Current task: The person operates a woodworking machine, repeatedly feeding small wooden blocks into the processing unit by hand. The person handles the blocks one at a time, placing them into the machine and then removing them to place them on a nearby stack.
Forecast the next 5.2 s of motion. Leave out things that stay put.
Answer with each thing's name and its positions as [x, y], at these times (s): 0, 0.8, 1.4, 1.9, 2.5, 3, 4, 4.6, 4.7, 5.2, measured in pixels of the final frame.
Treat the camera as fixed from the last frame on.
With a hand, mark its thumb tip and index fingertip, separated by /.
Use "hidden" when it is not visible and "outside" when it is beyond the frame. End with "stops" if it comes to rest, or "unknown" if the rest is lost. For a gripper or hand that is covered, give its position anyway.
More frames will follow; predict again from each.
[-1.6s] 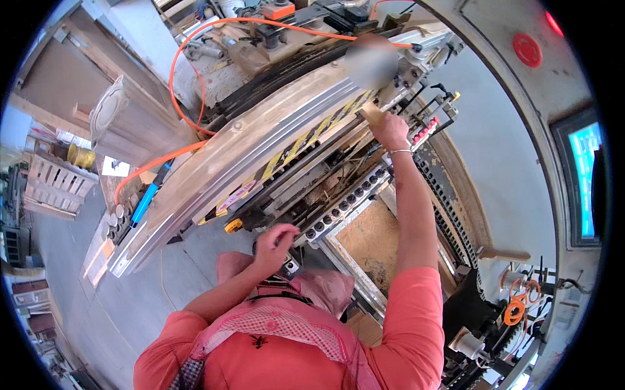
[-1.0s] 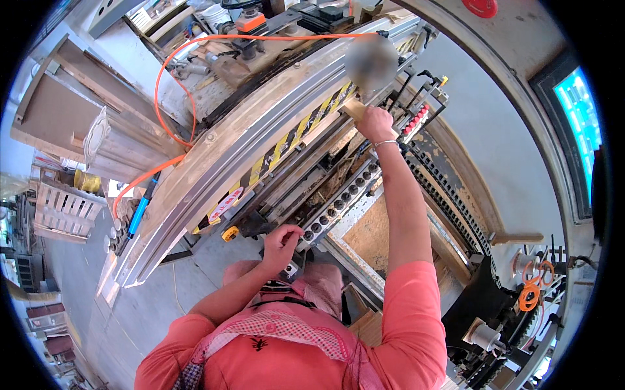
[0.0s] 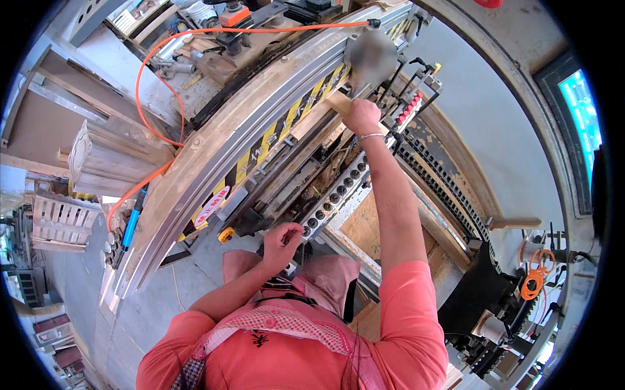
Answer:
small light wooden block: [345, 106] [346, 109] [343, 107] [355, 136] [355, 136] [355, 136] [346, 114] [318, 212] [310, 215] [302, 232]
small light wooden block: hidden hidden hidden hidden [413, 356] [405, 331] [355, 108] [341, 200] [345, 177] [352, 113]
left hand: [299, 233]/[300, 230] [312, 232]/[316, 222] outside outside [295, 340]/[308, 328] [272, 283]/[277, 275] [293, 246]/[295, 240] [336, 213]/[336, 196] [328, 214]/[327, 200] [315, 237]/[312, 226]
right hand: [351, 115]/[354, 113] [350, 114]/[351, 112] [344, 113]/[358, 100] [359, 316]/[369, 314] [405, 363]/[416, 369] [391, 341]/[404, 342] [360, 124]/[369, 116] [349, 225]/[352, 206] [357, 205]/[362, 189] [362, 126]/[366, 120]

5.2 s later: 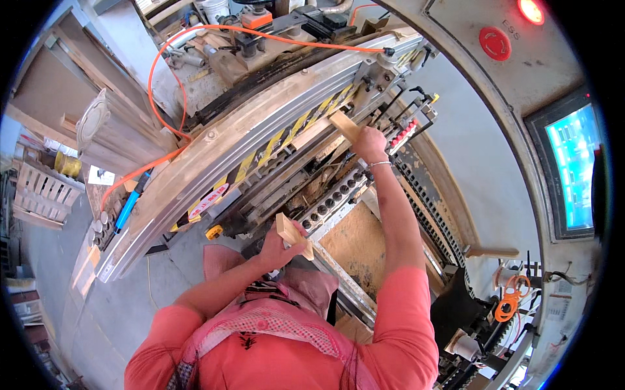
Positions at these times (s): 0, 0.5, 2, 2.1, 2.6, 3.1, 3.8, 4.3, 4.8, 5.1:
left hand: [302, 244]/[300, 233] [299, 240]/[299, 228] [300, 239]/[300, 226] [300, 240]/[300, 226] [297, 238]/[299, 223] [292, 230]/[297, 215] [293, 222]/[304, 223] [304, 232]/[309, 227] [298, 230]/[305, 224] [295, 230]/[302, 222]
right hand: [358, 145]/[362, 139] [351, 141]/[364, 142] [347, 137]/[360, 136] [349, 137]/[360, 136] [348, 136]/[358, 135] [347, 137]/[356, 135] [348, 136]/[359, 135] [352, 137]/[366, 134] [347, 137]/[361, 134] [344, 137]/[357, 133]

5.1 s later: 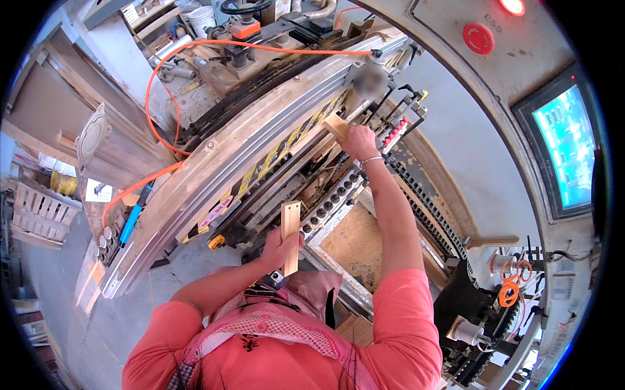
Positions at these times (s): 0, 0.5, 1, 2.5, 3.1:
small light wooden block: [290, 238] [290, 237] [289, 237] [263, 248] [160, 278]
small light wooden block: [342, 130] [341, 129] [343, 128] [348, 125] [358, 123]
left hand: [296, 234]/[302, 226] [297, 233]/[302, 226] [295, 233]/[301, 225] [262, 241]/[267, 230] [142, 266]/[150, 264]
right hand: [337, 140]/[349, 135] [336, 140]/[350, 134] [340, 139]/[353, 134] [342, 134]/[357, 131] [352, 131]/[365, 124]

